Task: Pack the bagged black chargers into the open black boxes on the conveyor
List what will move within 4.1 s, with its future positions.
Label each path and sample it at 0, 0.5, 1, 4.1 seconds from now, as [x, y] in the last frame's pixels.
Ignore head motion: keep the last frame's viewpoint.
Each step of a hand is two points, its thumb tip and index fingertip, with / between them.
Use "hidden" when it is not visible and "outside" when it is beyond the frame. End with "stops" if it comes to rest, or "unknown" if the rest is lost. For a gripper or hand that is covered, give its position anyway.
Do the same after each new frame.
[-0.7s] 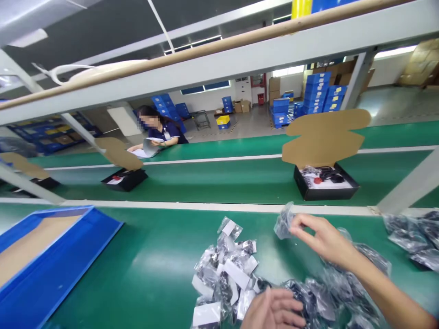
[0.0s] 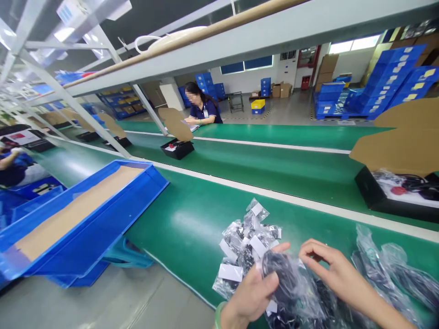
bagged black charger: [281, 274] [227, 261] [205, 252] hidden
clear accessory bag with white label: [273, 233] [273, 233] [282, 222] hidden
left hand: [278, 276]/[289, 251] [226, 261]/[231, 244] [199, 248]/[202, 241] unknown
right hand: [298, 257]/[304, 270] [284, 226]/[285, 227] [288, 218]/[293, 224] unknown

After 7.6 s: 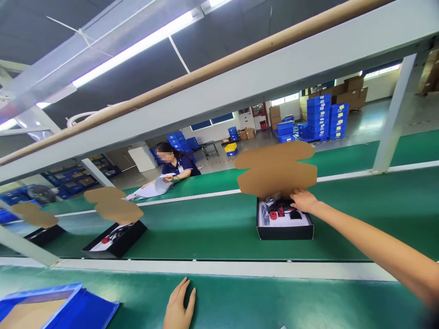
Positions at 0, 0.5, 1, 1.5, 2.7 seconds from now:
left hand: [193, 290]/[190, 281] [196, 288]/[188, 280] [204, 306]/[198, 307] outside unknown
right hand: [290, 203]/[290, 199] outside outside unknown

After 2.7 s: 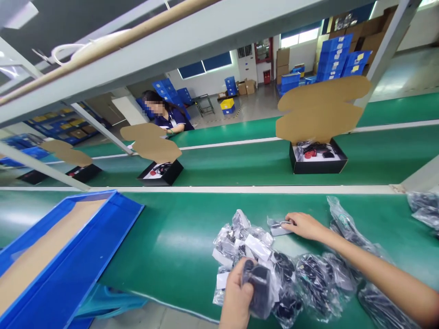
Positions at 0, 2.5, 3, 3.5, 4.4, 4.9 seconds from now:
bagged black charger: [259, 288] [187, 176] [197, 178] [211, 179] stops
clear accessory bag with white label: [279, 226] hidden hidden [219, 163] [217, 159] [244, 153]
left hand: [250, 282]/[259, 273] [184, 161]/[183, 162] [198, 162]/[197, 163] [200, 175]/[205, 174] [227, 171]/[226, 166] [218, 197]/[221, 193]

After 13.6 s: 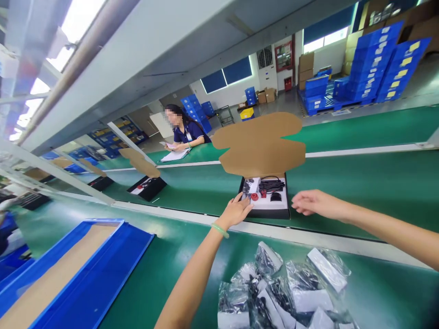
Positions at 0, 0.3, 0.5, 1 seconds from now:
bagged black charger: [246, 192] [253, 188] stops
left hand: [253, 205]/[253, 202] [263, 209]/[257, 204] [270, 236]/[264, 218] outside

